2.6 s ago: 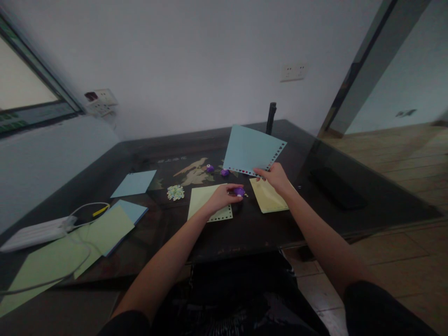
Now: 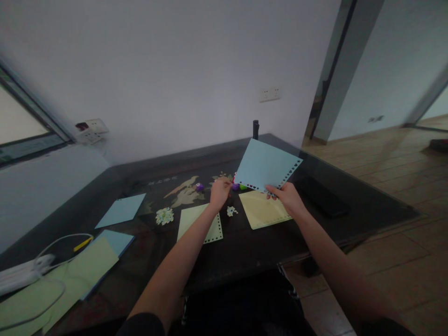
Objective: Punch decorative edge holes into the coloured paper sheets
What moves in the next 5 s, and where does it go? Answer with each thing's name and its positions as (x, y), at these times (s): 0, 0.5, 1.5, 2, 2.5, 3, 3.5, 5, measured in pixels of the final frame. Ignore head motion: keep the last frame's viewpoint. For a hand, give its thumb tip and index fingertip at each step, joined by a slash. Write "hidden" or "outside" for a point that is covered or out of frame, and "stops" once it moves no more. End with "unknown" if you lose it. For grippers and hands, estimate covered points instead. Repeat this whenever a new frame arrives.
blue hole-edged paper sheet: (266, 166) (253, 181) (262, 206) stops
left hand: (232, 184)/(233, 185) (235, 189)/(234, 186) (251, 217)/(252, 210) (264, 224)/(262, 214) (266, 226)/(266, 216) (266, 225)/(265, 217) (199, 205)/(200, 203) (199, 218)/(195, 206)
right hand: (264, 186)/(267, 191) (262, 196)/(264, 195) (283, 205)/(281, 198) (275, 196)/(274, 192) (253, 192)/(251, 191) (253, 193)/(252, 191) (231, 200)/(231, 199) (216, 204)/(218, 204)

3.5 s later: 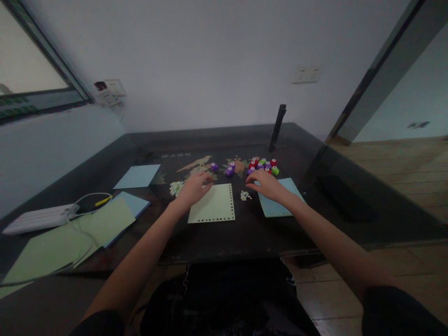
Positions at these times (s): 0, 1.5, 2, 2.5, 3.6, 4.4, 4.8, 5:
green hole-edged paper sheet: (212, 203) (213, 203) (216, 195) (223, 180) (220, 174) (191, 156) stops
left hand: (214, 185)/(215, 183) (211, 198)/(209, 185) (206, 182)/(208, 178) (211, 185)/(208, 193) (215, 190)/(211, 198) (198, 173)/(200, 176) stops
right hand: (247, 185)/(247, 184) (230, 186)/(232, 187) (234, 176)/(235, 177) (240, 168)/(241, 170) (241, 165)/(239, 170) (237, 172)/(237, 175) (236, 168)/(228, 165) (235, 169)/(226, 168)

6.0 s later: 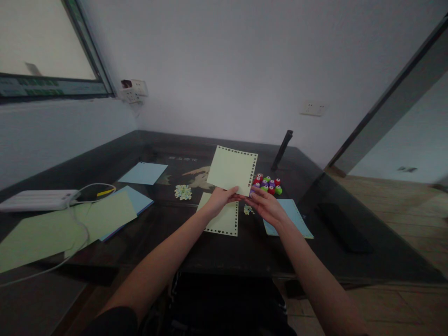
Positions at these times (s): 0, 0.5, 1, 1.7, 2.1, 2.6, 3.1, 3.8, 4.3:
green hole-edged paper sheet: (232, 170) (236, 171) (237, 171) (239, 172) stops
left hand: (239, 188)/(240, 185) (238, 192)/(237, 185) (239, 193)/(239, 189) (238, 195)/(239, 194) (238, 195)/(240, 195) (238, 196)/(240, 196) (238, 196)/(239, 197) stops
right hand: (252, 194)/(251, 188) (255, 193)/(253, 190) (253, 194)/(254, 191) (248, 198)/(249, 194) stops

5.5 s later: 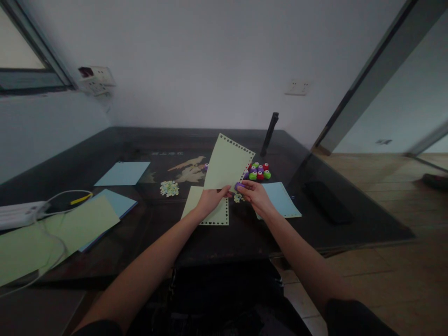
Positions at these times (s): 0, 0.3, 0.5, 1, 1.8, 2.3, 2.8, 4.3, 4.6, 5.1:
green hole-edged paper sheet: (228, 163) (227, 164) (228, 164) (220, 162) (221, 161) (219, 161) (218, 160) (235, 170) (240, 174) (256, 175)
purple craft punch: (239, 187) (239, 187) (238, 187) (239, 186) (246, 184) (246, 184) (246, 186) (274, 168) stops
left hand: (230, 188)/(232, 193) (230, 188)/(232, 194) (229, 187)/(230, 194) (227, 184)/(229, 190) (226, 183)/(227, 190) (224, 184)/(225, 190) (218, 180)/(217, 181) (225, 185)/(225, 184) (228, 187)/(226, 191) (237, 184)/(234, 188)
right hand: (236, 188)/(239, 185) (236, 188)/(238, 185) (237, 187)/(238, 184) (238, 187)/(237, 185) (241, 182)/(243, 184) (241, 185)/(243, 185) (240, 188)/(242, 185) (271, 164)/(272, 168) (262, 168)/(258, 173) (271, 177)/(271, 172)

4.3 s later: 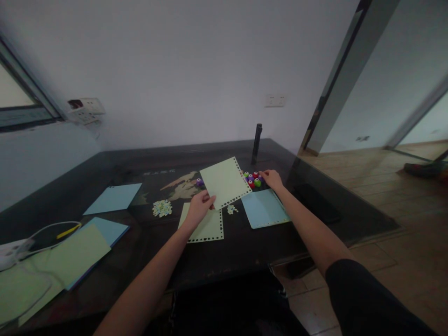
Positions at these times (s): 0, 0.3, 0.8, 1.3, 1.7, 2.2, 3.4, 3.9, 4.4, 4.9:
green hole-edged paper sheet: (225, 182) (230, 186) (246, 185) (268, 200) (267, 207) (267, 207) (261, 209) stops
green hole-edged paper sheet: (205, 223) (205, 223) (205, 223) (205, 223) (205, 223) (205, 223) (205, 223) (201, 221) (200, 218) (209, 198)
left hand: (216, 198)/(217, 197) (219, 200)/(218, 204) (227, 196)/(225, 200) (249, 208)/(247, 203) (249, 214)/(249, 208) (250, 213)/(249, 207) (199, 218)/(198, 202) (201, 219)/(197, 202) (195, 202)/(194, 193) (197, 199)/(200, 203)
right hand: (260, 172)/(261, 176) (250, 178)/(248, 183) (259, 185)/(259, 180) (281, 200)/(281, 193) (280, 205)/(278, 199) (281, 206)/(278, 200) (215, 210)/(217, 197) (217, 208)/(216, 199) (216, 199)/(222, 200) (226, 184)/(229, 185)

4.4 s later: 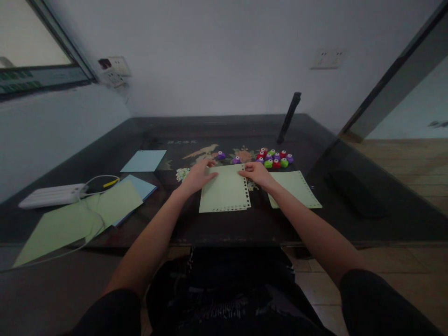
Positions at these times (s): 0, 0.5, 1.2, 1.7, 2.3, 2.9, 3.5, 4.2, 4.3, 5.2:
green hole-edged paper sheet: (225, 188) (235, 169) (237, 163) (240, 158) (275, 145) (276, 146) (274, 145) stops
left hand: (216, 173)/(215, 165) (219, 170)/(221, 175) (220, 169)/(220, 173) (216, 163)/(219, 170) (220, 168)/(222, 168) (238, 161)/(237, 158) (236, 162)/(236, 158) (239, 163)/(240, 161) stops
right hand: (238, 173)/(244, 175) (251, 160)/(253, 161) (245, 172)/(244, 169) (247, 169)/(246, 165) (276, 159)/(276, 156) (274, 159)/(272, 156) (274, 159)/(273, 155) (274, 157)/(272, 153) (274, 157)/(273, 153) (270, 161)/(269, 156)

